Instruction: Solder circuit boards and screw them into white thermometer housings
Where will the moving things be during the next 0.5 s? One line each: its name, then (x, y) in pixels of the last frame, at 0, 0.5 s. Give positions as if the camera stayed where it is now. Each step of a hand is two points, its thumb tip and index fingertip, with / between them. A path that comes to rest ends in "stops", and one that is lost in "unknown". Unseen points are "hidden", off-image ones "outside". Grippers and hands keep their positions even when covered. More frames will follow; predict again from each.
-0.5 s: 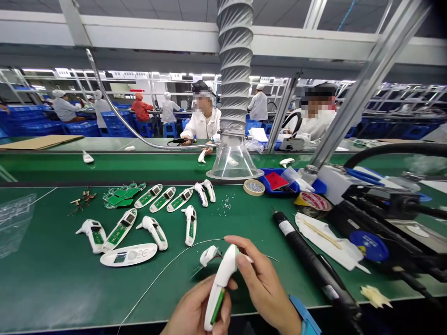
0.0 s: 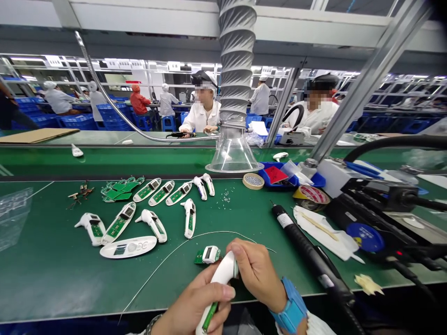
white thermometer housing with wired circuit board: (218, 288) (211, 275)
pale green ring collar: (236, 267) (244, 247)
left hand: (232, 288)/(229, 281) (227, 266)/(225, 258)
right hand: (232, 243)/(228, 265) (241, 224)/(235, 239)

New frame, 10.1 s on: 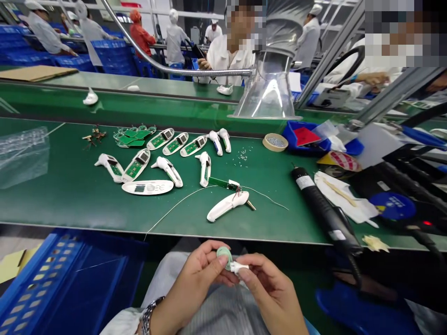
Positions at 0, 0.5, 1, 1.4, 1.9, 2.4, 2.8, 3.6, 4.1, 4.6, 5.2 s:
white thermometer housing with wired circuit board: (228, 206) (228, 206) (228, 206) (228, 206) (228, 206) (228, 206) (228, 205) (228, 206) (235, 214) (242, 221) (242, 222)
pale green ring collar: (224, 257) (222, 256) (226, 261) (228, 264) (225, 255) (256, 240) (269, 219) (271, 217) (264, 213) (262, 213) (257, 217)
white cone probe tip: (239, 268) (233, 262) (235, 265) (236, 266) (235, 258) (267, 243) (277, 224) (278, 220) (270, 216) (271, 219) (267, 224)
left hand: (231, 254)/(231, 253) (228, 266)/(230, 243) (233, 272)/(232, 247) (235, 276)/(234, 250) (231, 265)/(231, 243) (221, 245)/(220, 226) (232, 213)/(228, 200) (233, 212)/(232, 207) (238, 221)/(240, 212) (250, 229)/(247, 218) (251, 228)/(246, 225)
right hand: (242, 268)/(236, 263) (235, 267)/(230, 260) (237, 264)/(232, 261) (238, 265)/(233, 263) (236, 262)/(230, 254) (266, 244)/(264, 239) (279, 227)/(278, 222) (284, 221)/(284, 222) (276, 217)/(278, 219) (269, 220)/(268, 214) (268, 226)/(267, 219)

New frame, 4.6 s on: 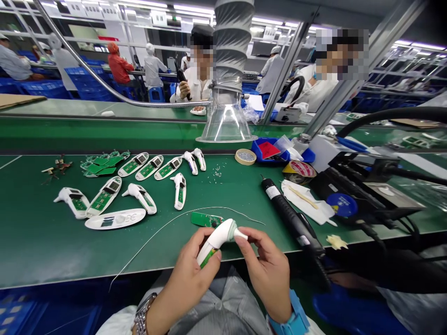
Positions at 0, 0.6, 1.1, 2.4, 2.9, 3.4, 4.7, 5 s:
black electric screwdriver: (292, 218) (292, 218) (292, 218) (292, 218) (292, 218) (290, 219) (308, 194) (328, 215)
white thermometer housing with wired circuit board: (215, 242) (216, 243) (215, 254) (195, 253) (184, 227) (219, 228) (210, 229) (213, 228)
pale green ring collar: (233, 231) (228, 236) (227, 249) (205, 222) (196, 208) (230, 227) hidden hidden
white cone probe tip: (241, 235) (236, 242) (236, 259) (201, 214) (202, 208) (235, 232) (229, 230) (230, 232)
left hand: (223, 250)/(221, 238) (223, 248)/(220, 246) (220, 260)/(219, 255) (196, 221)/(215, 257) (192, 215)/(198, 219) (222, 235)/(226, 230) (205, 209)/(207, 201) (214, 215)/(219, 215)
right hand: (239, 237)/(238, 231) (237, 244)/(236, 237) (233, 237)/(227, 239) (297, 234)/(290, 228) (321, 223)/(313, 219) (301, 214)/(277, 215) (327, 177)/(313, 178) (357, 193)/(329, 193)

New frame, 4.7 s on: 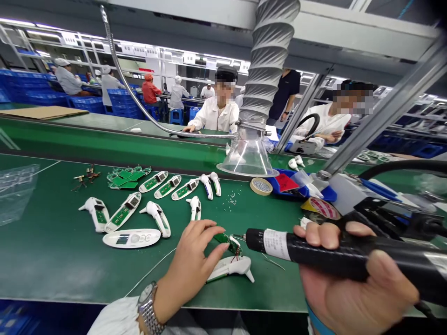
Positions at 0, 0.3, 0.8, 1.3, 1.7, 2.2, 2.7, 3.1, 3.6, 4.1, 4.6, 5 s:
black electric screwdriver: (349, 256) hidden hidden hidden hidden hidden hidden hidden (285, 200) (307, 230) hidden hidden
white thermometer housing with wired circuit board: (227, 268) (232, 269) (228, 270) (239, 287) (242, 285) (242, 285) (243, 286) (235, 276) (233, 277) stops
white cone probe tip: (250, 275) (252, 279) (252, 279) hidden hidden hidden hidden hidden (255, 289) (253, 289) (256, 294) hidden
left hand: (222, 243)/(224, 233) (233, 252)/(237, 253) (228, 278)/(227, 251) (210, 297)/(235, 290) (222, 295)/(241, 288) (228, 295)/(244, 287) (232, 299)/(246, 290) (217, 286)/(234, 280) (225, 290)/(228, 274) (215, 261)/(217, 248) (225, 269)/(232, 266) (226, 275)/(238, 273)
right hand: (369, 239)/(351, 236) (412, 269)/(375, 260) outside/(417, 269) outside/(398, 279) outside/(393, 285) (372, 299)/(350, 268) (320, 283)/(316, 262) (393, 272)/(365, 251) (270, 191)/(278, 188) (351, 225)/(332, 216) outside/(390, 263) outside/(391, 271)

